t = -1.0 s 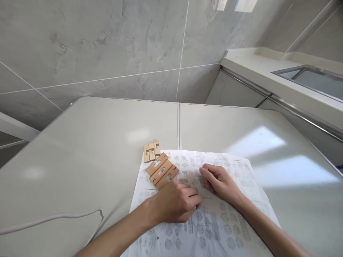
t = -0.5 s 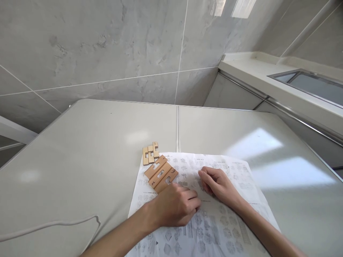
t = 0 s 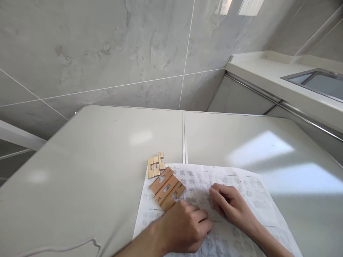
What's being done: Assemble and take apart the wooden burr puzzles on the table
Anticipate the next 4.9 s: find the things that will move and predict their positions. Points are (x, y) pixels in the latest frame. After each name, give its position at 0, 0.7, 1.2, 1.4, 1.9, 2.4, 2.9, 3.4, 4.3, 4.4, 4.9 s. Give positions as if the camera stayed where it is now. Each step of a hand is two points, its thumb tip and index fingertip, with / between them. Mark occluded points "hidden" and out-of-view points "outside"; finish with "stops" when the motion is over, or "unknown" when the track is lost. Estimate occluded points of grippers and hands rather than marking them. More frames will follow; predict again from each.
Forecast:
left hand: (204, 227)/(200, 233) (199, 227)/(199, 235) (156, 169)/(160, 181) (143, 157)/(143, 164) (139, 155)/(139, 160) (139, 156)/(139, 160) (139, 157)/(141, 161) (140, 157)/(142, 161) (135, 155)/(138, 157) stops
right hand: (209, 188)/(222, 209) (207, 189)/(220, 208) (214, 189)/(227, 209) (220, 190)/(236, 207) (220, 192)/(238, 206) (220, 192)/(237, 205) (219, 193)/(235, 206) (218, 193)/(235, 205) (220, 190)/(234, 207) (222, 189)/(237, 206) (222, 189)/(236, 206)

